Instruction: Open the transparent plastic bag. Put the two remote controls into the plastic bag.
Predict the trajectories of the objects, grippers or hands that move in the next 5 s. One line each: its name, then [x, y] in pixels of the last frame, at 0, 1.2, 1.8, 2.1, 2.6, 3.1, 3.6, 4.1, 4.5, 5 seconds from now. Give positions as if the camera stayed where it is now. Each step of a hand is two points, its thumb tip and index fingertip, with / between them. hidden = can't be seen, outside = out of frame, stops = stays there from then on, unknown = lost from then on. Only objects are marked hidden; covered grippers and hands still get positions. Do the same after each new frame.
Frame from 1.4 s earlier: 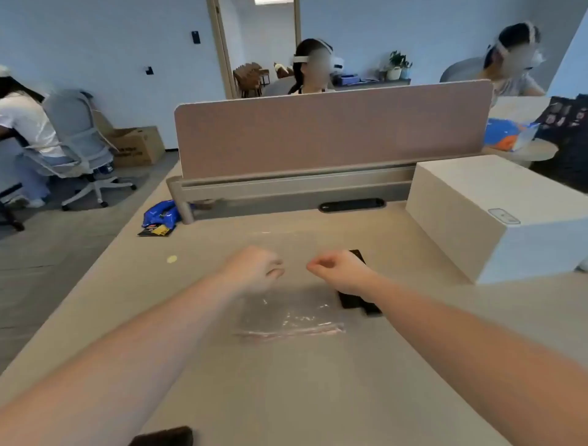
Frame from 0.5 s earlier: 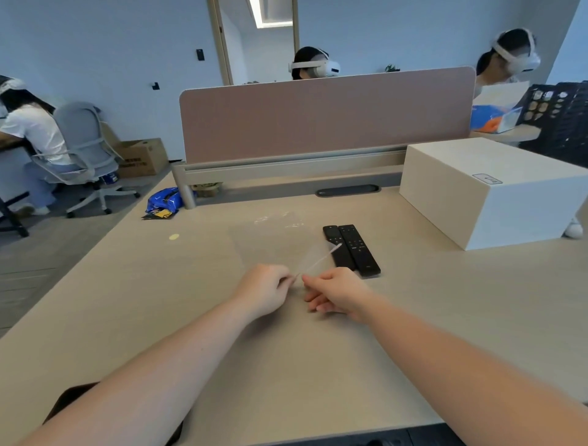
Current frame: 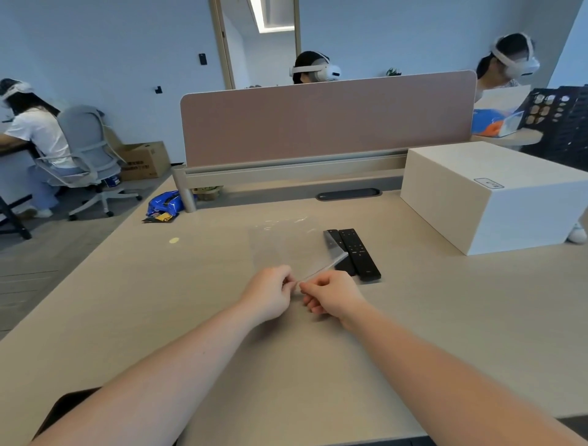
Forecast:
transparent plastic zip bag: [292, 250] [294, 255] [289, 254] [287, 253] [290, 251] [295, 245] [314, 256] [311, 253] [311, 251] [312, 258]
shorter black remote control: [338, 252] [338, 252] [338, 252] [337, 247] [354, 219] [316, 288] [293, 263] [277, 248] stops
left hand: [292, 280]/[290, 285] [264, 265]/[282, 236] [251, 263]/[248, 272] [248, 268]/[251, 274] [260, 267]/[258, 274] [262, 257]/[265, 267] [287, 270]/[286, 275] [282, 273]/[279, 281] [283, 275]/[281, 281] [282, 277]/[276, 290]
right hand: [300, 284]/[302, 294] [311, 284]/[308, 296] [333, 271]/[345, 272] [345, 269]/[344, 265] [366, 232]/[369, 227] [338, 302]/[334, 293] [294, 279]/[305, 276] [292, 278]/[288, 281] [305, 281]/[292, 276] [379, 269]/[384, 257]

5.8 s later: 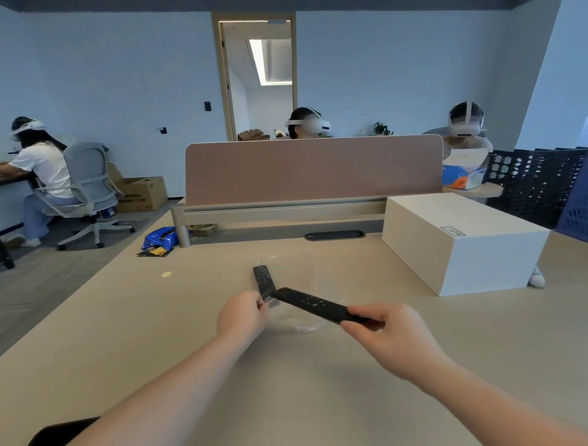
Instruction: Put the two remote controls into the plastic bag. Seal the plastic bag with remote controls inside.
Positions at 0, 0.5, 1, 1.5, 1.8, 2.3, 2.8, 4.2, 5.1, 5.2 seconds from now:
longer black remote control: [323, 308] [315, 312] [282, 285] stops
left hand: [265, 301]/[263, 313] [282, 307]/[275, 319] [278, 313]/[273, 324] [269, 326]/[274, 321] [264, 332]/[256, 343] [263, 325]/[256, 332] [262, 324]/[253, 334] [235, 365]/[242, 357] [248, 337]/[243, 340] [255, 334]/[243, 334]
right hand: [346, 320]/[340, 308] [321, 326]/[328, 336] [289, 311]/[294, 319] [307, 318]/[302, 322] [313, 322]/[314, 302] [306, 344]/[299, 337] [302, 342]/[296, 336] [366, 328]/[357, 334] [365, 322]/[356, 322] [370, 321]/[356, 319]

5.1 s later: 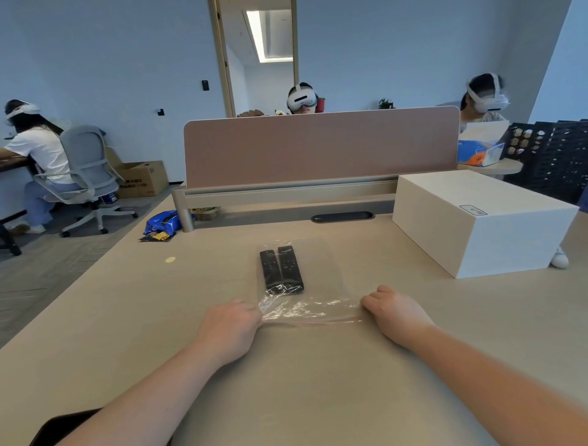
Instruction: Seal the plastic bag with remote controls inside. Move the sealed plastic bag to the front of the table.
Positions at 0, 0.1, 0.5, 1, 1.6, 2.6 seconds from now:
transparent plastic zip bag: [304, 283] [303, 284] [300, 284] [303, 286] [356, 260] [374, 249]
shorter black remote control: [271, 272] [271, 272] [271, 272] [272, 270] [333, 246] [357, 238]
longer black remote control: [290, 269] [290, 269] [290, 269] [290, 267] [347, 243] [372, 236]
left hand: [258, 322]/[252, 326] [264, 319]/[252, 320] [248, 287]/[245, 285] [270, 272]/[263, 281] [324, 247]/[324, 255] [343, 248]/[339, 258]
right hand: [378, 305]/[369, 306] [384, 305]/[369, 302] [348, 277]/[350, 273] [335, 271]/[336, 270] [391, 243]/[388, 238] [397, 234]/[404, 241]

